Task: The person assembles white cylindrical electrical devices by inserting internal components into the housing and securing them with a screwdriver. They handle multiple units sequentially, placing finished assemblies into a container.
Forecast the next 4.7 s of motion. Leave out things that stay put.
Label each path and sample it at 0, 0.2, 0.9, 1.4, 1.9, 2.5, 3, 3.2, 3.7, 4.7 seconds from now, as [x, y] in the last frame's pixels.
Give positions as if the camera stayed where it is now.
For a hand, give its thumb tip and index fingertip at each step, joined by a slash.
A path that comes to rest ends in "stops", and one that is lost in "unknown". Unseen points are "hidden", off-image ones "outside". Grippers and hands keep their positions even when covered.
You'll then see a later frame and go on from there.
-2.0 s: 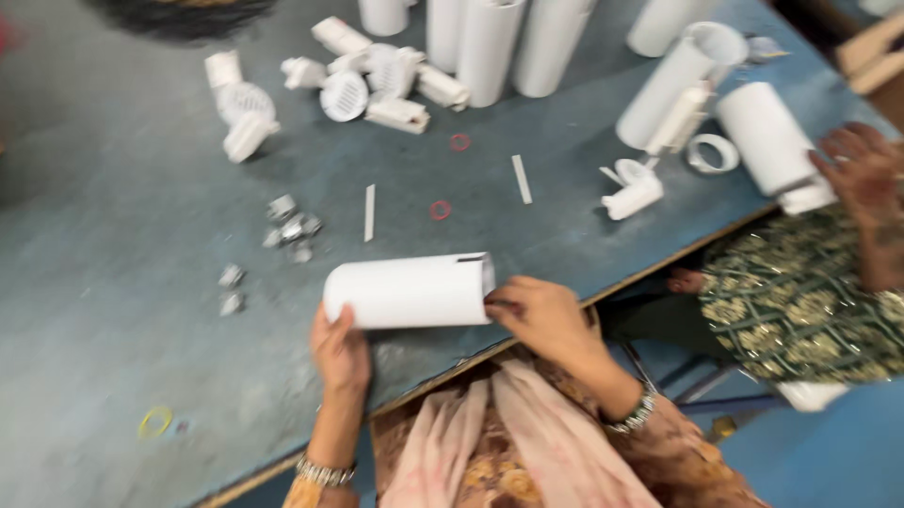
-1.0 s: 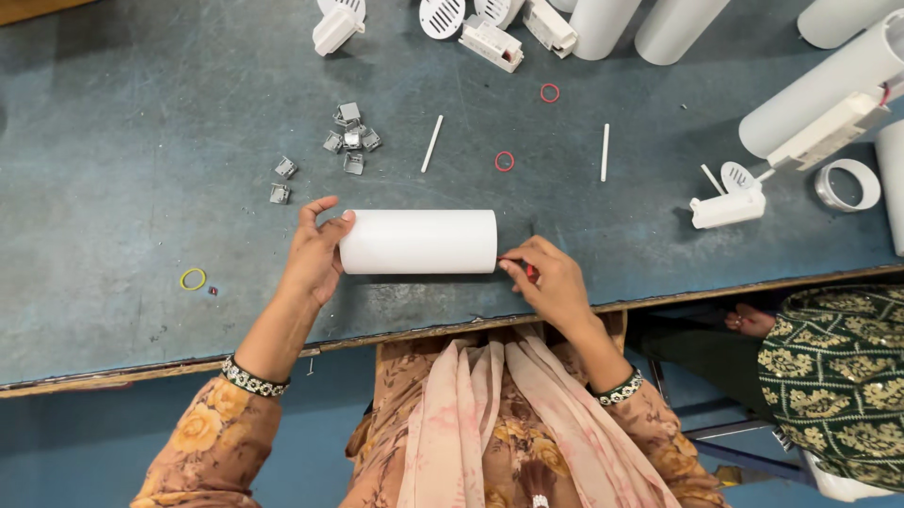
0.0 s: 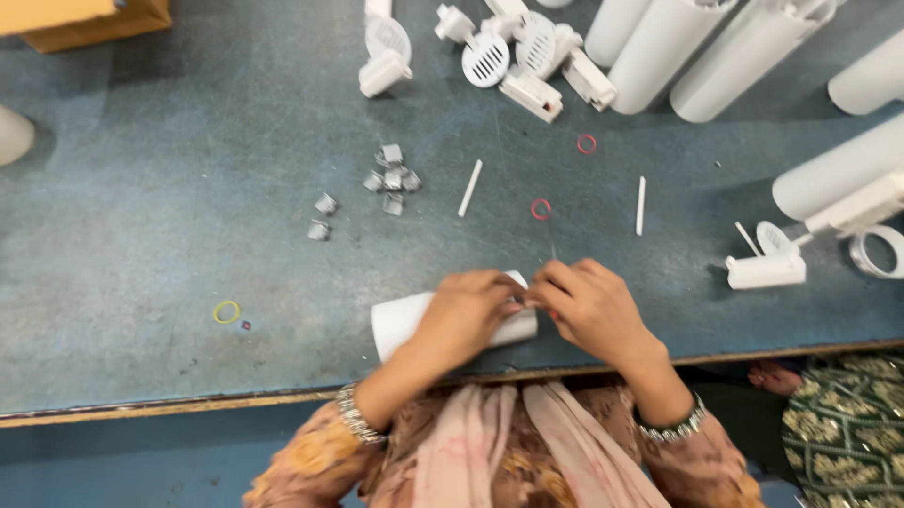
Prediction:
white cylindrical housing: [431, 319] [452, 319] [422, 303] [418, 296] [416, 294] [420, 297] [420, 302] [418, 303] [431, 299] [421, 303]
white LED driver with attached vented disc and track adapter: [379, 11] [379, 11] outside [385, 28] [557, 252] [588, 265] [554, 322] [550, 323] [569, 322] [554, 325]
red-handled screwdriver: [557, 289] [590, 308] hidden hidden hidden hidden [578, 334] [569, 325] [567, 321] [559, 320]
left hand: [517, 310]/[515, 299] [547, 317]/[543, 307] [502, 282]/[499, 276] [501, 282]/[499, 274] [497, 275]/[498, 265] [500, 286]/[500, 277] [504, 315]/[504, 304] [508, 318]/[507, 306] [513, 318]/[514, 305] [507, 320]/[518, 309]
right hand: [551, 308]/[537, 300] [567, 301]/[567, 291] [410, 90]/[422, 45] [484, 44]/[450, 21] [709, 287]/[672, 275] [584, 287]/[585, 259] [545, 345]/[539, 314] [536, 327]/[534, 300] [531, 314]/[535, 308] [532, 314]/[538, 306]

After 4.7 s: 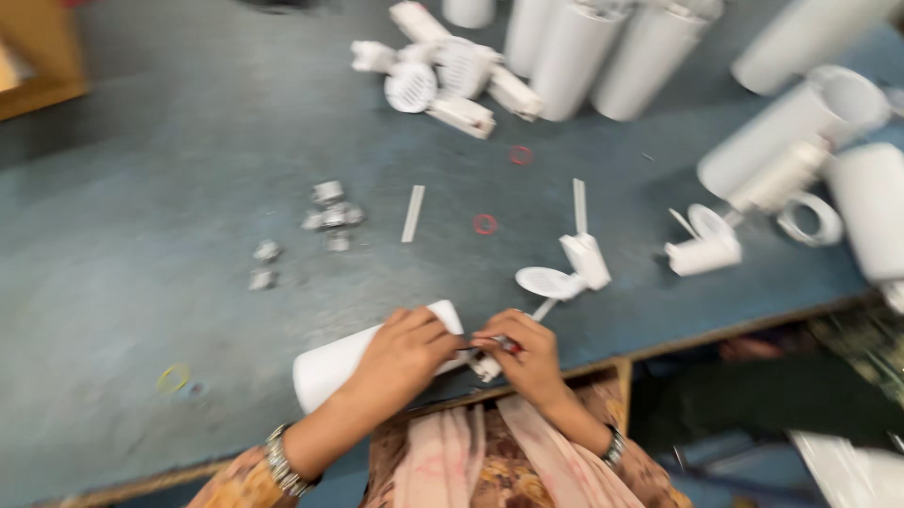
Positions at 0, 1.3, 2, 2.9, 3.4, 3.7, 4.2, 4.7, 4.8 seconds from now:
white cylindrical housing: [360, 360] [397, 389] [391, 387] [395, 394] [396, 403] [396, 409] [399, 415] stops
white LED driver with attached vented disc and track adapter: [490, 363] [513, 349] [523, 332] [514, 327] [510, 314] stops
red-handled screwdriver: [506, 344] [541, 357] [544, 353] [536, 356] [535, 351] [540, 353] [549, 355] [599, 347] [600, 343]
left hand: [453, 357]/[461, 344] [484, 360]/[494, 356] [478, 333]/[480, 326] [476, 325]/[476, 327] [470, 324]/[469, 324] [462, 313]/[464, 314] stops
right hand: [478, 344]/[482, 335] [521, 364]/[506, 324] [513, 353]/[525, 314] [505, 352]/[519, 314] [506, 345]/[518, 307] [516, 347]/[524, 310] [518, 349]/[533, 313] [612, 349]/[597, 350] [607, 346]/[592, 347]

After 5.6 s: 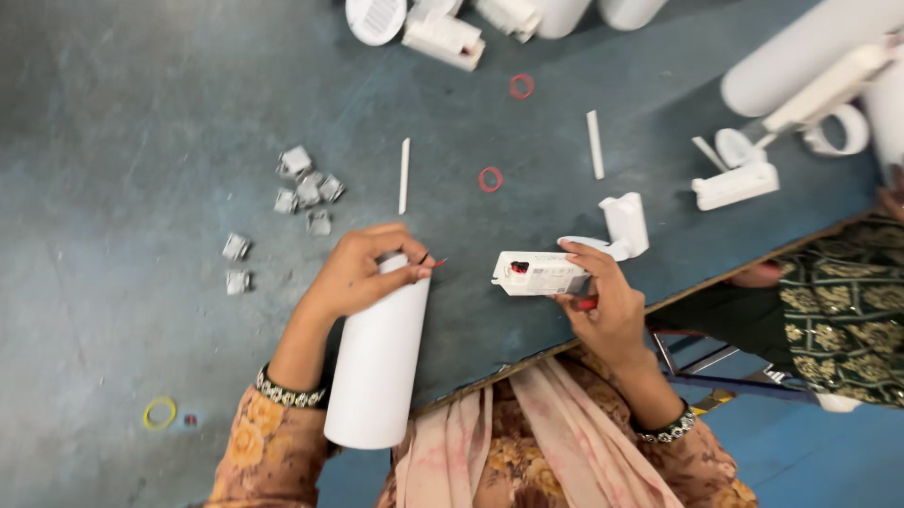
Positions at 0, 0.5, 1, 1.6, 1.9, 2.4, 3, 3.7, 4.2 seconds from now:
white cylindrical housing: [379, 353] [384, 339] [349, 242] [350, 239] [350, 239] [347, 259] stops
white LED driver with attached vented disc and track adapter: [541, 274] [655, 244] [853, 271] [869, 278] [868, 279] [705, 267] [551, 283] [553, 287] [522, 242]
red-handled screwdriver: [585, 302] [679, 299] [783, 317] [792, 326] [792, 330] [712, 316] [715, 321] [720, 328] [583, 313]
small grey terminal cover: [579, 284] hidden hidden hidden hidden hidden [572, 287] [569, 289] [538, 275]
left hand: [423, 274]/[421, 265] [409, 253]/[408, 244] [296, 174]/[287, 168] [299, 166]/[289, 154] [304, 162]/[296, 156] [231, 201]/[226, 194] [544, 354]/[546, 315] [548, 307]/[550, 253] [509, 244]/[507, 205]
right hand: [556, 290]/[574, 256] [646, 268]/[690, 242] [792, 291]/[791, 268] [802, 297]/[796, 270] [801, 298]/[799, 266] [675, 289]/[714, 256] [610, 285]/[603, 268] [729, 325]/[696, 304] [592, 330]/[581, 308]

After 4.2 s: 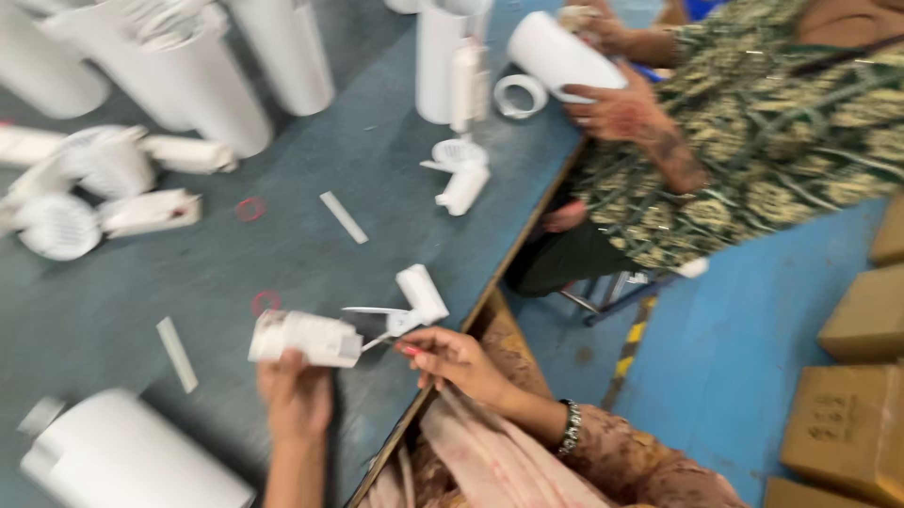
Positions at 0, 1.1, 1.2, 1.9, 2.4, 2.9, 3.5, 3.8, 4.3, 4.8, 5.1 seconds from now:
white LED driver with attached vented disc and track adapter: [305, 340] [304, 324] [303, 325] [298, 319] [287, 322] [273, 325] [272, 319] [274, 318] [287, 314] [293, 306] [309, 318]
red-handled screwdriver: [410, 350] [392, 337] [393, 337] [385, 365] [375, 366] [369, 366] [361, 364] [360, 358] [375, 371] [381, 360] [395, 363]
small grey terminal cover: [347, 350] [327, 357] [326, 358] [327, 336] [325, 340] [319, 342] [318, 333] [317, 330] [328, 343] [335, 332] [334, 334]
left hand: [295, 349]/[282, 314] [264, 324]/[310, 272] [265, 323]/[310, 272] [258, 312]/[292, 290] [251, 316]/[281, 287] [257, 309]/[273, 282] [241, 313]/[267, 287] [247, 310]/[275, 294] [290, 301]/[287, 280] [304, 293]/[294, 273] [264, 310]/[303, 292]
right hand: [422, 359]/[409, 345] [411, 346]/[394, 336] [411, 345]/[394, 335] [401, 378]/[390, 368] [392, 377]/[379, 373] [385, 362]/[371, 377] [368, 374]/[368, 383] [367, 370]/[372, 366] [384, 376]/[378, 401] [388, 375]/[398, 364] [403, 367]/[395, 377]

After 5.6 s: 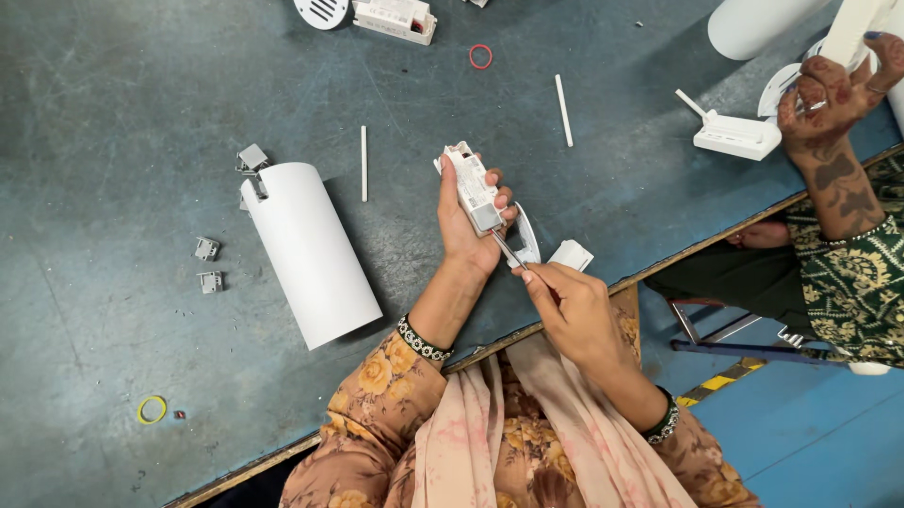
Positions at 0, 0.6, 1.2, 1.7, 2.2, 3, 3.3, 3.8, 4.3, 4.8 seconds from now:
white LED driver with attached vented disc and track adapter: [470, 188] [467, 177] [462, 177] [457, 177] [454, 175] [460, 174] [454, 173] [441, 156] [442, 166] [454, 162]
red-handled screwdriver: [517, 262] [510, 259] [503, 249] [500, 244] [506, 240] [494, 232] [492, 230] [516, 217] [537, 314] [533, 277]
left hand: [441, 159]/[477, 159] [458, 153]/[479, 150] [439, 153]/[468, 148] [439, 151]/[463, 147] [436, 153]/[458, 149] [426, 153]/[460, 141] [424, 149]/[454, 142] [427, 144]/[447, 140] [410, 144]/[445, 129] [432, 146]/[461, 122]
right hand: [527, 275]/[520, 266] [514, 272]/[512, 273] [509, 268]/[516, 263] [507, 252]/[506, 269] [515, 241]/[522, 274] [502, 235]/[500, 268] [498, 230]/[502, 264] [519, 210]/[529, 248] [525, 294]/[524, 301] [533, 290]/[520, 275]

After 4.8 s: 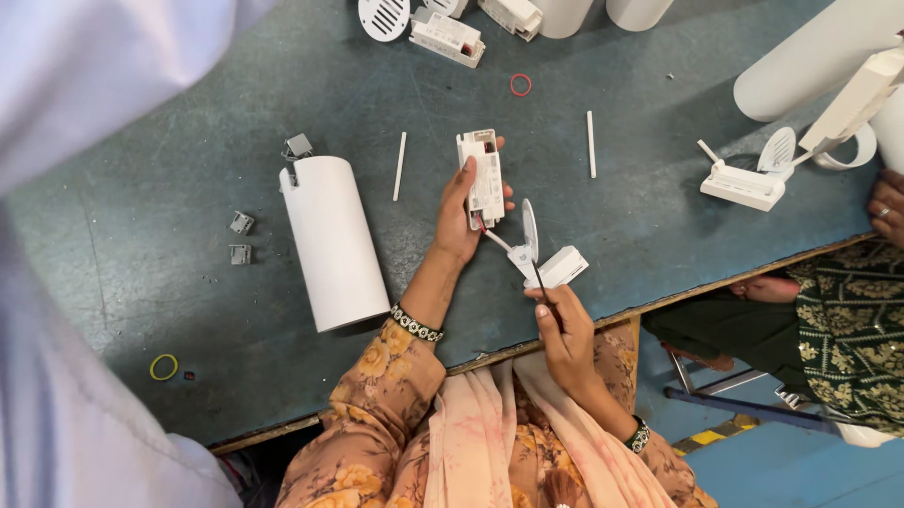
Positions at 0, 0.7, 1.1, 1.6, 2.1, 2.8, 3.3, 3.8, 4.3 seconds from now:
white LED driver with attached vented disc and track adapter: [482, 179] [495, 193] [493, 196] [497, 203] [503, 203] [506, 204] [462, 173] [475, 191] [493, 215]
red-handled screwdriver: [544, 294] [544, 288] [542, 292] [541, 296] [539, 296] [538, 296] [578, 276] [533, 287] [565, 226]
left hand: [464, 161]/[492, 144] [509, 195]/[504, 163] [504, 196]/[503, 167] [508, 205]/[508, 183] [514, 206]/[511, 184] [520, 211]/[513, 184] [466, 240]/[440, 207] [465, 239]/[457, 229] [467, 246]/[459, 238]
right hand: [542, 306]/[531, 291] [539, 300]/[529, 288] [537, 302]/[527, 290] [536, 304]/[526, 292] [534, 304]/[524, 292] [533, 303]/[523, 291] [567, 282]/[559, 267] [528, 296]/[522, 270] [559, 227]/[576, 199]

